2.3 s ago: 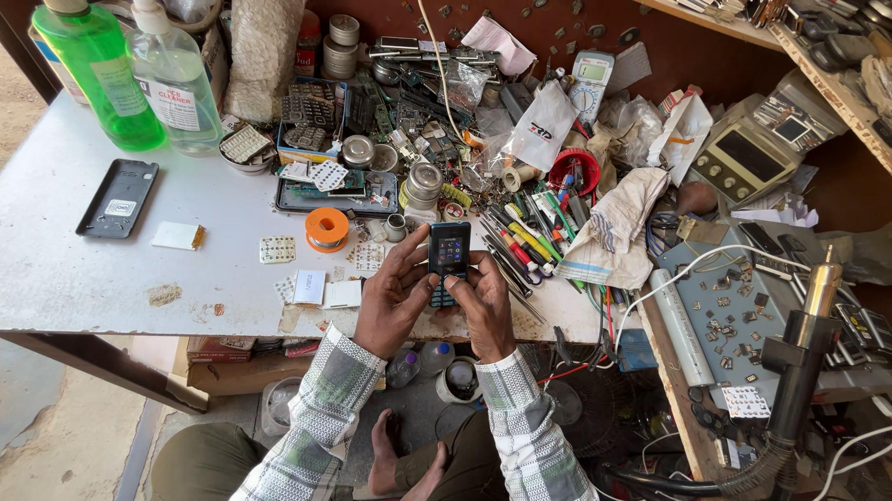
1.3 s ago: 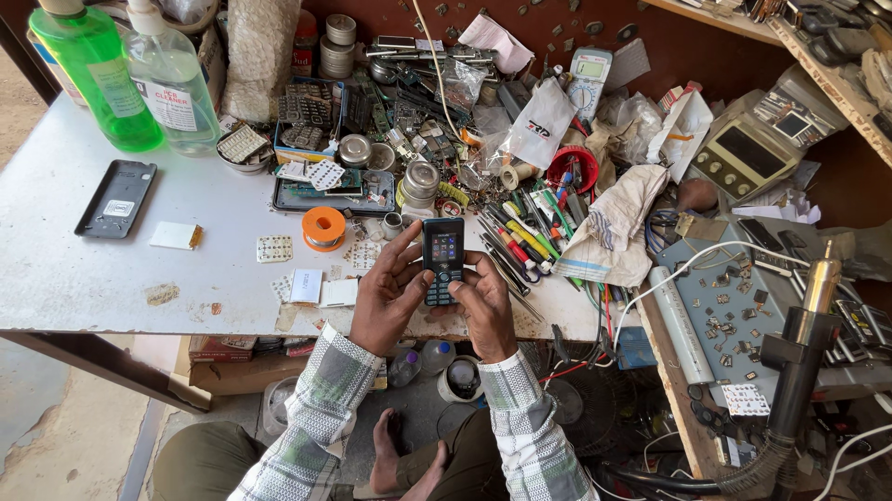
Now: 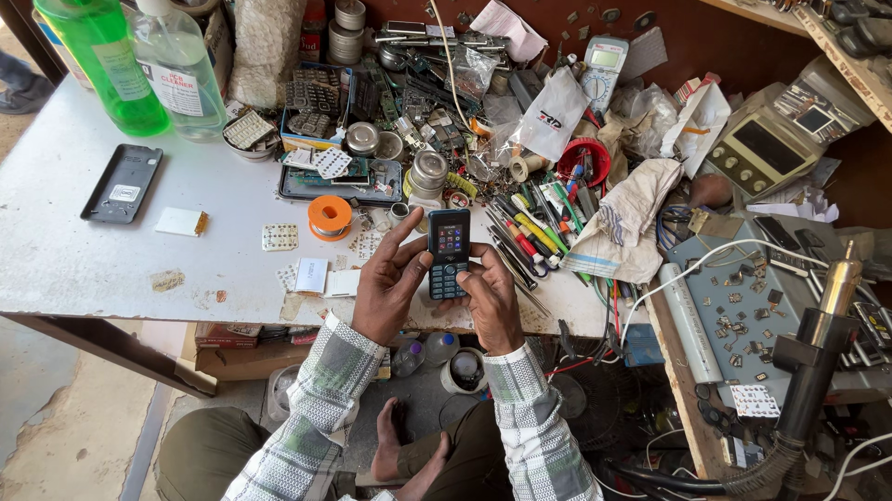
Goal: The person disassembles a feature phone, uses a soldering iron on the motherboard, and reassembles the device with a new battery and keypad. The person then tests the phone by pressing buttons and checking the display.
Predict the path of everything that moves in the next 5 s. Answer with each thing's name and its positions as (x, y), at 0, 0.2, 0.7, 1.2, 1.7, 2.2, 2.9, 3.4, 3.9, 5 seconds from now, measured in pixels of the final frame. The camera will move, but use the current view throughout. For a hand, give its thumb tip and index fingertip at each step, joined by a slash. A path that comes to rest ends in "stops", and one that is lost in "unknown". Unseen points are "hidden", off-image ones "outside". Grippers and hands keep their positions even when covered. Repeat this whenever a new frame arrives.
dark blue keypad phone with red battery: (449, 253) (449, 253) (453, 255) (450, 255) (450, 255) (452, 256) (450, 255) (450, 255) (440, 256) (148, 276)
left hand: (428, 259)/(418, 212) (428, 259)/(417, 212) (432, 263)/(420, 213) (430, 260)/(418, 212) (430, 260)/(417, 212) (433, 263)/(419, 211) (431, 259)/(416, 211) (431, 259)/(417, 210) (429, 264)/(421, 212) (140, 274)/(156, 257)
right hand: (461, 272)/(453, 247) (460, 272)/(455, 247) (445, 274)/(454, 251) (463, 275)/(456, 250) (461, 275)/(457, 248) (446, 278)/(455, 248) (464, 274)/(459, 247) (460, 272)/(459, 247) (449, 278)/(454, 252) (452, 296)/(483, 255)

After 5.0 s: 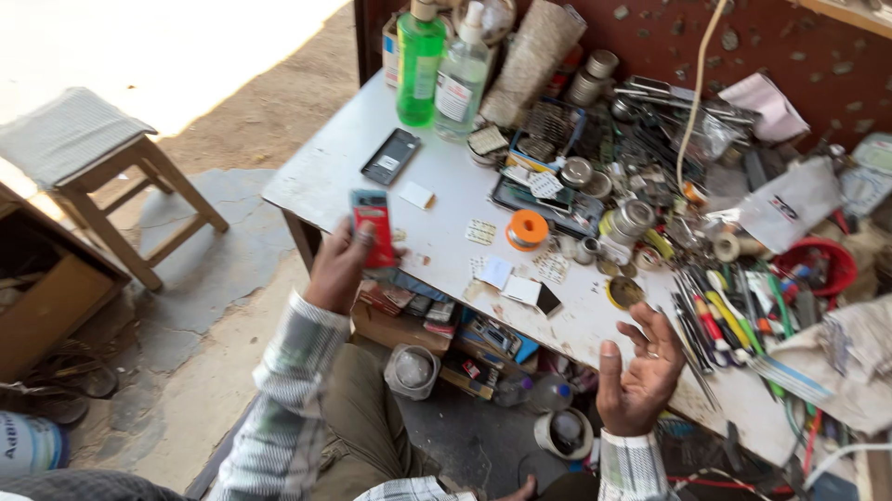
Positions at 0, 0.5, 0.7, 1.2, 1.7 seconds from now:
dark blue keypad phone with red battery: (372, 228) (335, 152) (345, 140) stops
left hand: (369, 224)/(378, 216) (344, 143)/(320, 115) (358, 137)/(348, 101) (360, 164)/(362, 133) (471, 339)/(481, 316)
right hand: (608, 344)/(659, 317) (611, 341)/(659, 312) (610, 342)/(656, 313) (597, 331)/(613, 311) (558, 318)/(590, 285)

